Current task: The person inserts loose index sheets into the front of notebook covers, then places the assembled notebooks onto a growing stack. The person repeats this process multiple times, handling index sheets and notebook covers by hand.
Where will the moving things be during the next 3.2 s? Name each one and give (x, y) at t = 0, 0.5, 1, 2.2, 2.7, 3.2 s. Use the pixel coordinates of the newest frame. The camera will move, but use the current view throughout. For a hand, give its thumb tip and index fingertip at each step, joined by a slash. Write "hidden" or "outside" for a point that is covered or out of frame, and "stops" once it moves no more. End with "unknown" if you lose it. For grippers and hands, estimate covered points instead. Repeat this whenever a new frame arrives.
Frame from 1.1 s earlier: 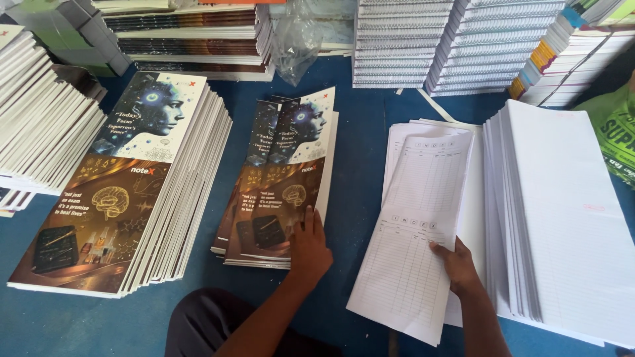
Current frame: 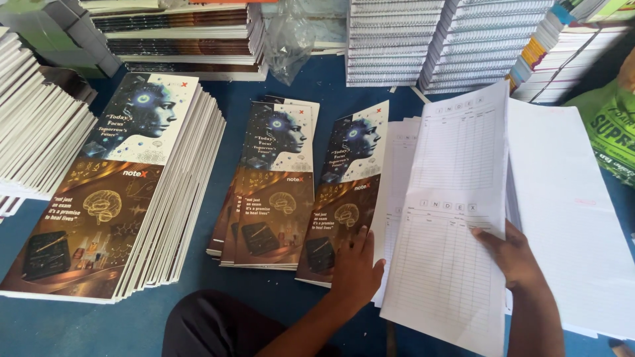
white folded index sheet: (451, 216) (424, 220) (445, 214) hidden hidden hidden
printed noteX notebook cover: (347, 193) (367, 204) (394, 212) (394, 205) stops
left hand: (383, 263)/(369, 230) (397, 288)/(386, 248) (422, 322)/(423, 288) (346, 187)/(347, 168) stops
right hand: (474, 229)/(475, 220) (423, 231)/(426, 220) (428, 231)/(426, 221) (427, 231)/(424, 217) (427, 236)/(426, 218) (430, 230)/(425, 219)

